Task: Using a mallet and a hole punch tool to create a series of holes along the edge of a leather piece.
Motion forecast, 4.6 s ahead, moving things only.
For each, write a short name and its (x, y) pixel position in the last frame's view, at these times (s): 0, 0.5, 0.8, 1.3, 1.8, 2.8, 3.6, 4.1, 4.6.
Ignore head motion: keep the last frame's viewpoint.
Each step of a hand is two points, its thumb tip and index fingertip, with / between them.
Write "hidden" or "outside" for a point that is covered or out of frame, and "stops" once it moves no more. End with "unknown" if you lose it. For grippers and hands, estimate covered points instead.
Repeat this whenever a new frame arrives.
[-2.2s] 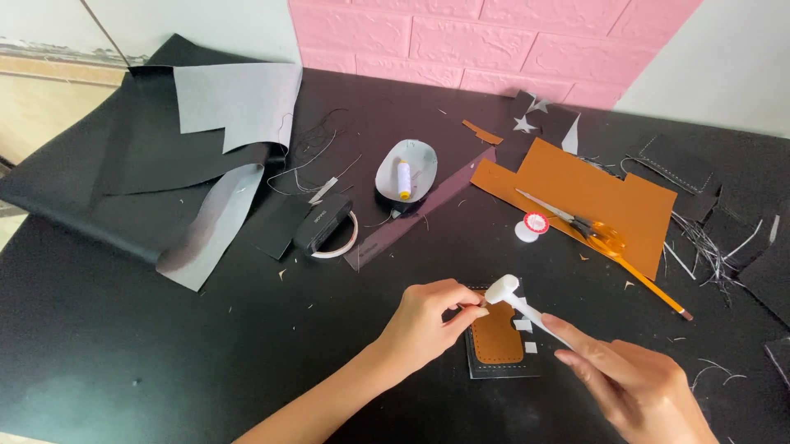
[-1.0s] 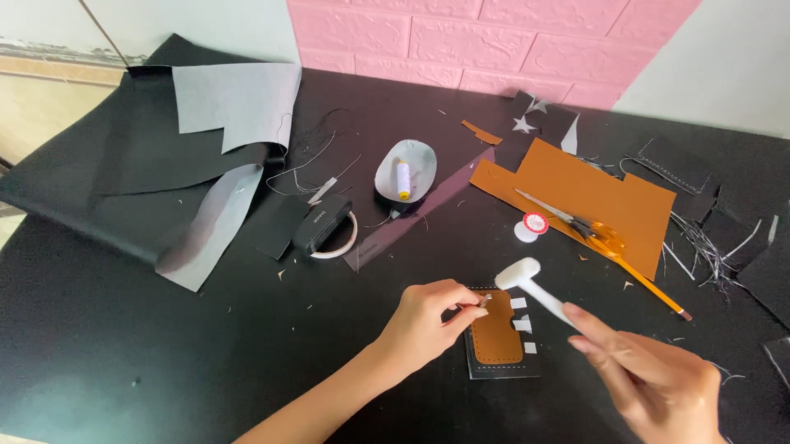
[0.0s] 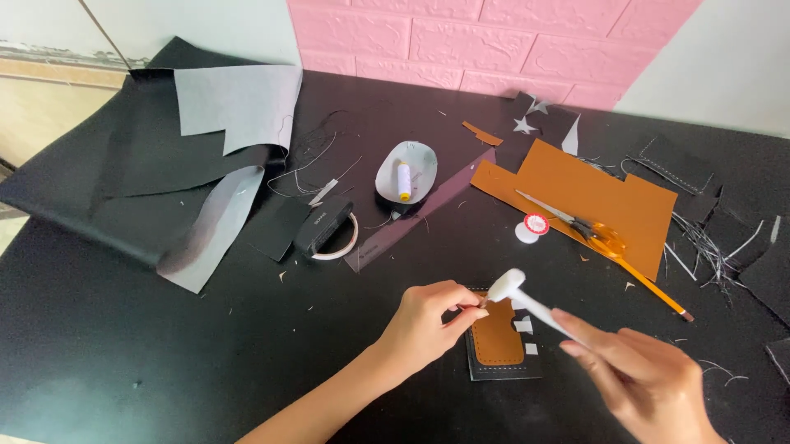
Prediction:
white mallet: (533, 307) (538, 309) (602, 302) (532, 317) (650, 300) (531, 328) (543, 308) (543, 306) (659, 334)
right hand: (574, 349)/(566, 317) (581, 351)/(567, 335) (638, 351)/(613, 339) (577, 364)/(564, 350) (677, 351)/(659, 349) (587, 356)/(578, 355) (593, 351)/(576, 346) (605, 351)/(595, 346) (650, 385)/(643, 398)

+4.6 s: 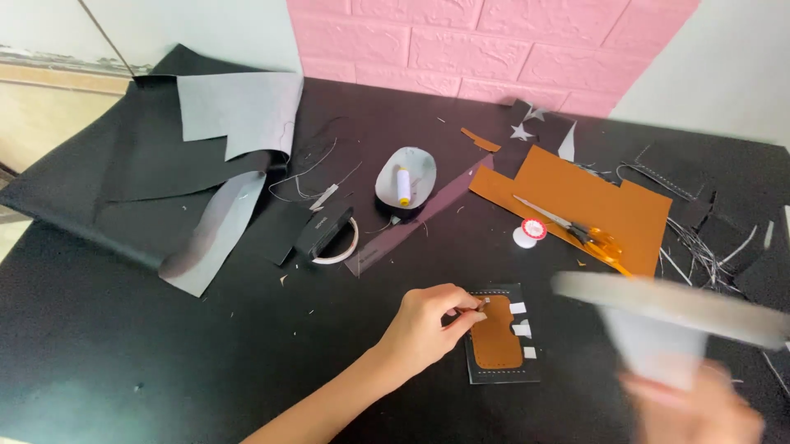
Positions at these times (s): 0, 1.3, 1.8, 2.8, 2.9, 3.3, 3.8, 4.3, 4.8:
white mallet: (658, 339) (526, 327) (535, 315) (634, 301) (577, 286) (509, 279) (503, 272) stops
metal hole punch tool: (481, 305) (481, 308) (482, 306) (486, 305) (483, 308) (483, 308) (495, 313) (522, 303) (508, 313)
left hand: (481, 317)/(478, 310) (485, 320)/(481, 314) (485, 319)/(483, 312) (483, 320)/(480, 315) (482, 320)/(477, 316) (478, 324)/(474, 311) (479, 353)/(467, 297) (479, 352)/(463, 305) (479, 357)/(463, 306)
right hand: (649, 389)/(642, 402) (591, 369)/(593, 370) (591, 372)/(583, 381) (624, 355)/(594, 366) (593, 333)/(578, 330) (499, 312)/(506, 278) (474, 327)/(474, 322) (491, 317)/(493, 316) (482, 330)/(483, 326)

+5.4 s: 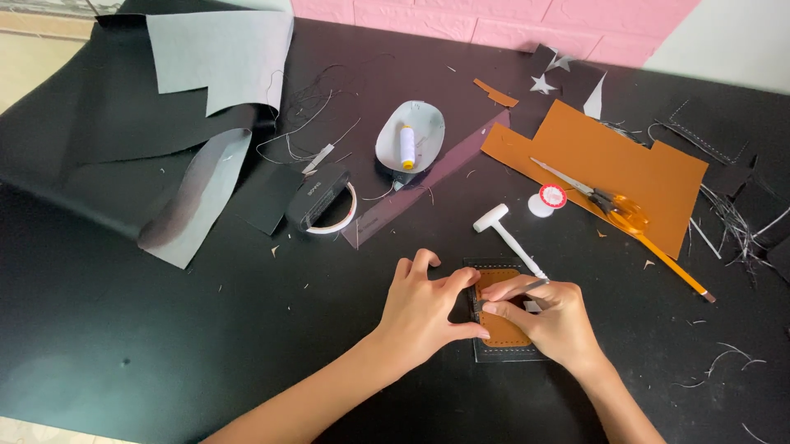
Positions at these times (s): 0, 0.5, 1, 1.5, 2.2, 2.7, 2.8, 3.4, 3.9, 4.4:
metal hole punch tool: (516, 290) (515, 291) (513, 292) (516, 290) (513, 292) (509, 290) (509, 291) (506, 299) stops
left hand: (484, 336)/(468, 279) (484, 337)/(468, 280) (484, 338)/(468, 281) (484, 338)/(468, 281) (483, 338)/(468, 280) (485, 338)/(467, 282) (485, 337)/(467, 281) (485, 336)/(469, 279) (484, 324)/(487, 272) (504, 307)/(499, 301)
right hand: (488, 309)/(489, 305) (487, 310)/(488, 308) (486, 310)/(486, 308) (489, 307)/(488, 302) (485, 311)/(485, 308) (483, 309)/(483, 306) (483, 309)/(483, 306) (484, 313)/(484, 307) (487, 308)/(486, 310) (508, 307)/(507, 280)

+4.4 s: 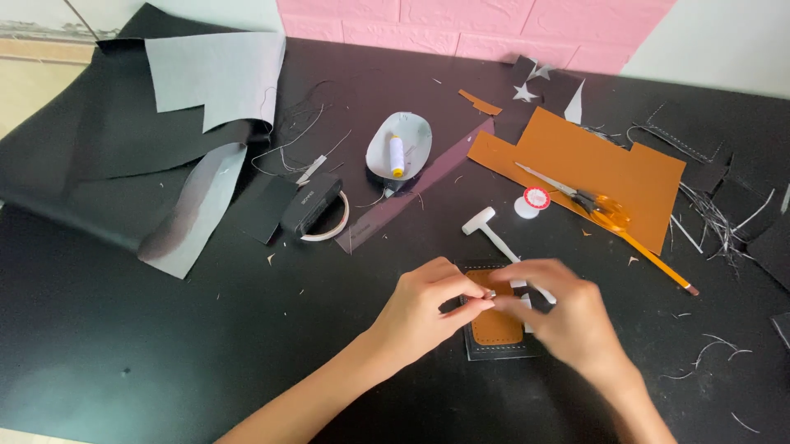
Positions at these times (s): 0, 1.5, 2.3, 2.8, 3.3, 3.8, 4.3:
white mallet: (504, 248) (542, 307) (560, 299) (565, 298) (552, 301) stops
right hand: (494, 305)/(492, 279) (600, 357)/(566, 310) (615, 347)/(594, 339) (628, 342)/(616, 331) (612, 340)/(596, 322) (616, 334)/(600, 317) (609, 335)/(590, 318)

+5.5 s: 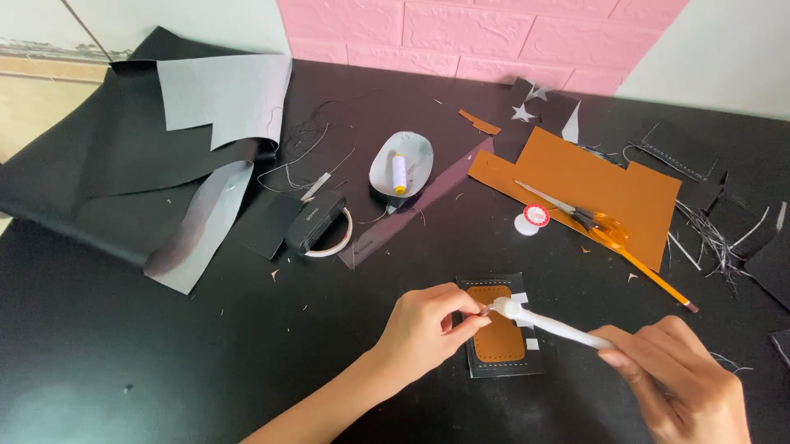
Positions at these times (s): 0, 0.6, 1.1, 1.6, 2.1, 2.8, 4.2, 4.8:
white mallet: (548, 324) (545, 322) (533, 318) (719, 350) (650, 311) (566, 326) (476, 277) (476, 277)
metal hole punch tool: (485, 311) (484, 310) (476, 313) (484, 311) (484, 312) (482, 310) (485, 318) (507, 312)
left hand: (486, 322)/(477, 318) (486, 324)/(476, 318) (484, 323)/(474, 317) (484, 322)/(478, 319) (486, 323)/(480, 319) (484, 322)/(477, 315) (485, 332)/(477, 318) (475, 357)/(463, 301)
right hand: (608, 355)/(591, 341) (579, 333)/(558, 321) (590, 350)/(575, 340) (707, 377)/(667, 376) (684, 386)/(658, 371) (635, 391)/(614, 372) (483, 327)/(483, 314) (482, 326)/(482, 323)

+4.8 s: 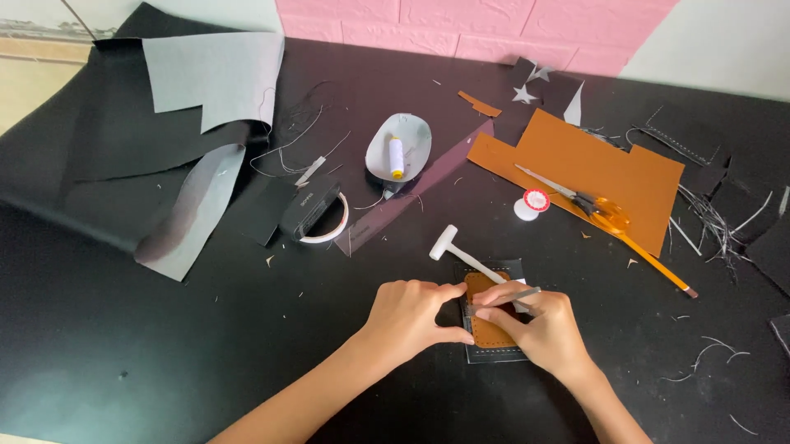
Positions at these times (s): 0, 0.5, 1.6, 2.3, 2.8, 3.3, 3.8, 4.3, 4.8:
metal hole punch tool: (506, 298) (512, 298) (508, 305) (504, 305) (502, 306) (499, 308) (492, 312) stops
left hand: (473, 344)/(461, 288) (471, 341)/(460, 286) (471, 348)/(461, 285) (472, 348)/(461, 286) (471, 348)/(460, 287) (472, 348)/(460, 287) (473, 349)/(460, 287) (493, 318)/(496, 309) (484, 312)/(484, 312)
right hand: (480, 313)/(480, 310) (488, 311)/(488, 310) (481, 322)/(482, 324) (482, 323)/(479, 322) (480, 320)/(478, 318) (478, 322)/(476, 317) (477, 322)/(475, 318) (490, 323)/(493, 329) (498, 281)/(499, 260)

